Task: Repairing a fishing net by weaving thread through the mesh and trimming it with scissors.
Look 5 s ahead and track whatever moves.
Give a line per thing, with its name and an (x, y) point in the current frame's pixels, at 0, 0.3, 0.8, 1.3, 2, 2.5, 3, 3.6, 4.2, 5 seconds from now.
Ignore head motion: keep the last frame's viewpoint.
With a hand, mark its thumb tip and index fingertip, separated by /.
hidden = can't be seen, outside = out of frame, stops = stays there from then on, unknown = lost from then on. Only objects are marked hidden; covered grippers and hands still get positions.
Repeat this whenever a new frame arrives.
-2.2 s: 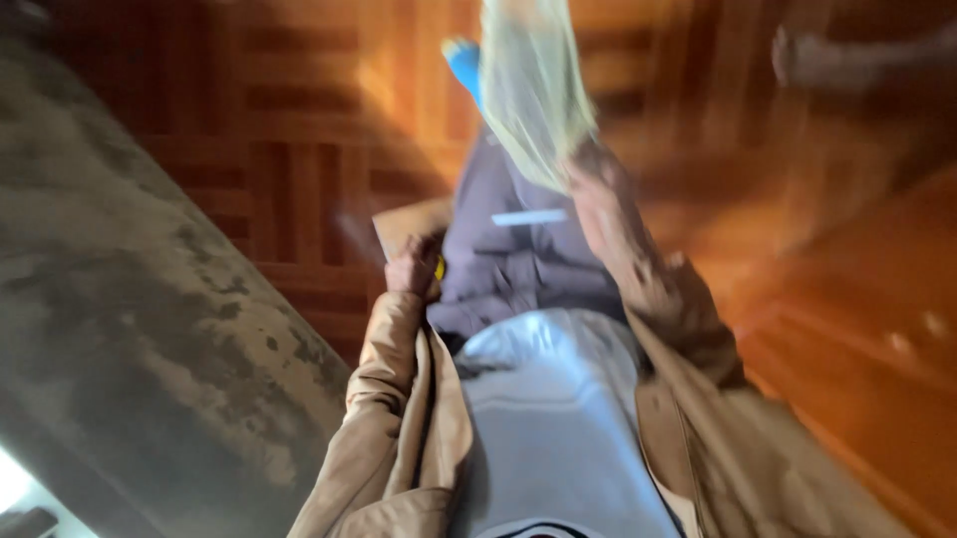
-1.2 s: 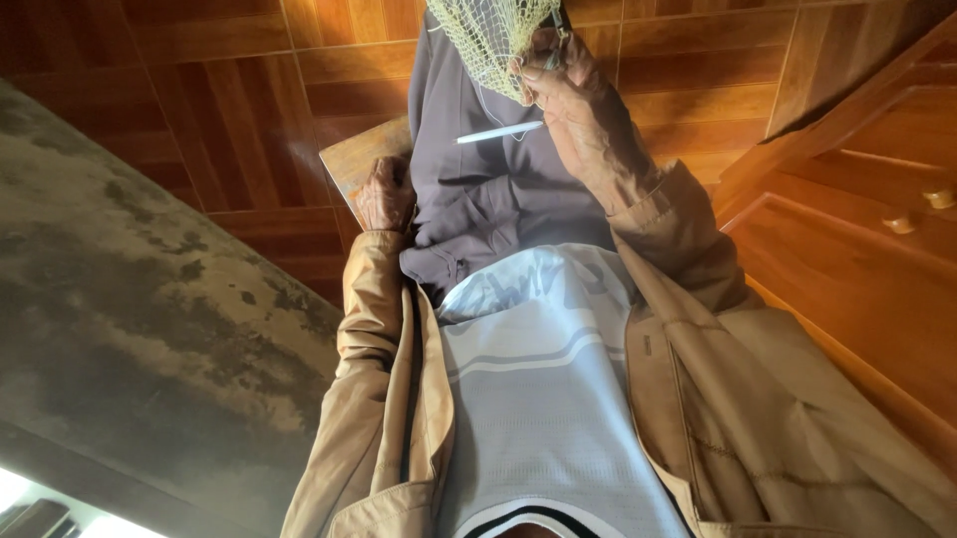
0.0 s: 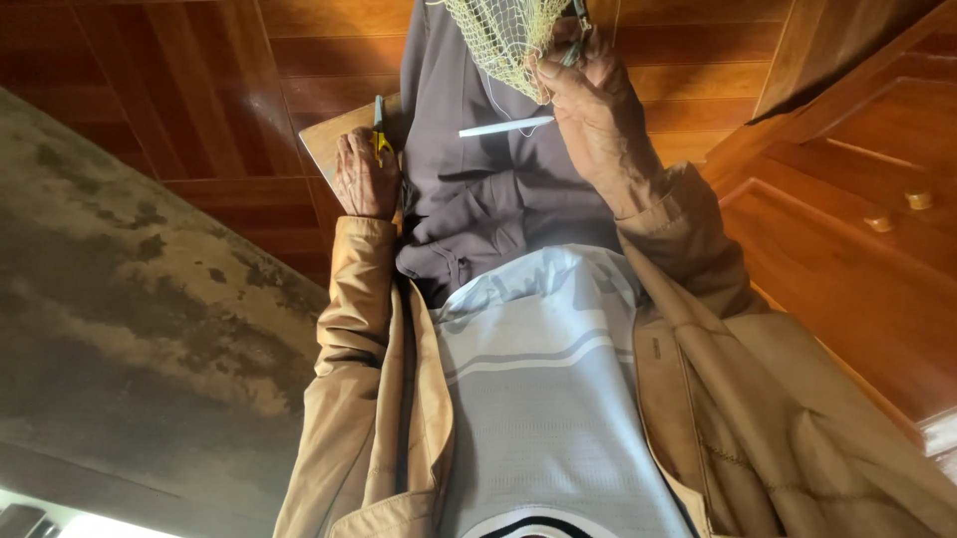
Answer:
pale yellow-green fishing net: (508, 37) (510, 38) (506, 41) (514, 43) (506, 19) (502, 19) (505, 24) stops
yellow-handled scissors: (380, 133) (380, 139) (390, 144) (405, 145) (443, 146) (510, 105) (507, 102) (510, 97) stops
left hand: (381, 151)/(370, 135) (383, 151)/(364, 135) (392, 145)/(382, 130) (401, 165)/(409, 141) (447, 178)/(444, 136) (499, 125)/(502, 94) (499, 113)/(501, 96) (501, 112)/(505, 92) (504, 112)/(511, 92) (513, 95)/(511, 77)
right hand: (544, 71)/(551, 37) (545, 68)/(552, 38) (542, 65)/(553, 40) (544, 62)/(566, 35) (556, 45)/(570, 17) (556, 43)/(575, 20) (556, 41)/(574, 22) (558, 42)/(576, 28) (557, 44)/(575, 36) (553, 49)/(566, 33)

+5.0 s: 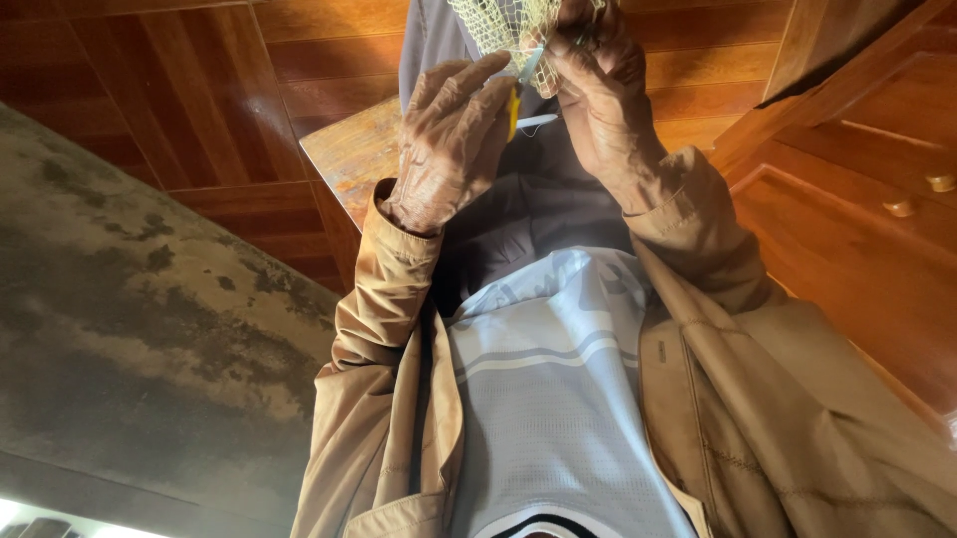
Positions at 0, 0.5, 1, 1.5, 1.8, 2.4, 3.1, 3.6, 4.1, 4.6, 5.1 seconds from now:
yellow-handled scissors: (516, 94) (508, 97) (511, 94) (511, 113) (449, 109) (383, 110) (518, 148) (523, 128) (523, 124) stops
left hand: (514, 94)/(512, 76) (511, 113)/(504, 71) (514, 112)/(506, 76) (507, 134)/(507, 93) (458, 130)/(466, 103) (389, 139)/(412, 99) (490, 191)/(529, 153) (449, 189)/(536, 137) (492, 166)/(537, 139) (508, 152)/(535, 129) (520, 147)/(531, 121)
right hand: (554, 45)/(567, 28) (558, 36)/(565, 14) (549, 40)/(560, 22) (550, 46)/(567, 33) (550, 42)/(558, 25) (554, 45)/(565, 29) (552, 50)/(568, 22) (543, 60)/(573, 20) (545, 57)/(564, 33) stops

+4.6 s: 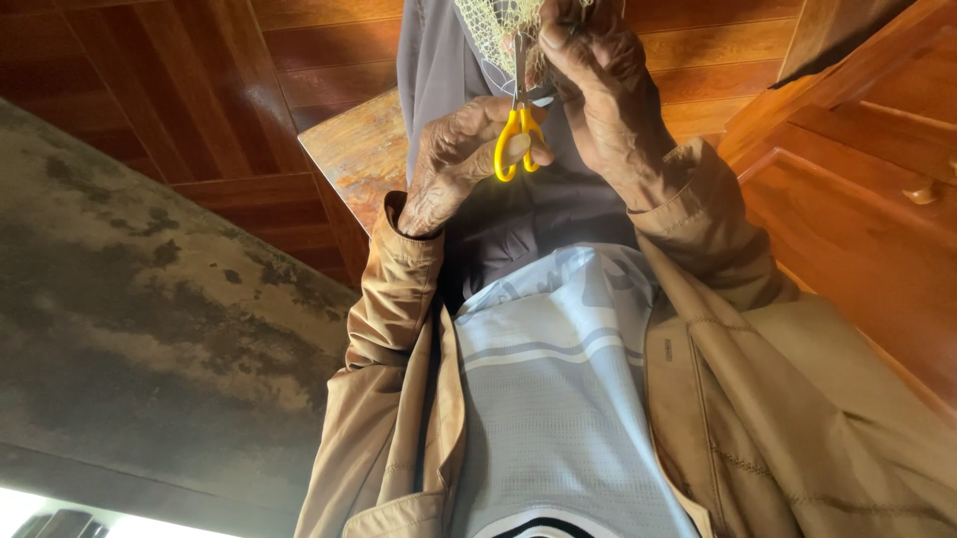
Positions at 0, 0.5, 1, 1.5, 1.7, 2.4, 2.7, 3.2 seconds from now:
yellow-handled scissors: (519, 112) (525, 111) (523, 110) (523, 105) (520, 102) (537, 133) (526, 129) (516, 131)
left hand: (506, 146)/(535, 120) (520, 139)/(530, 111) (509, 142)/(521, 102) (515, 150)/(491, 99) (511, 142)/(493, 99) (534, 157)/(539, 121) (522, 164)/(517, 109) (504, 172)/(505, 124)
right hand: (544, 36)/(556, 25) (540, 38)/(554, 16) (544, 38)/(552, 17) (541, 33)/(553, 13) (539, 30)/(547, 15) (557, 39)/(566, 11) (557, 41)/(569, 13) (575, 44)/(574, 18)

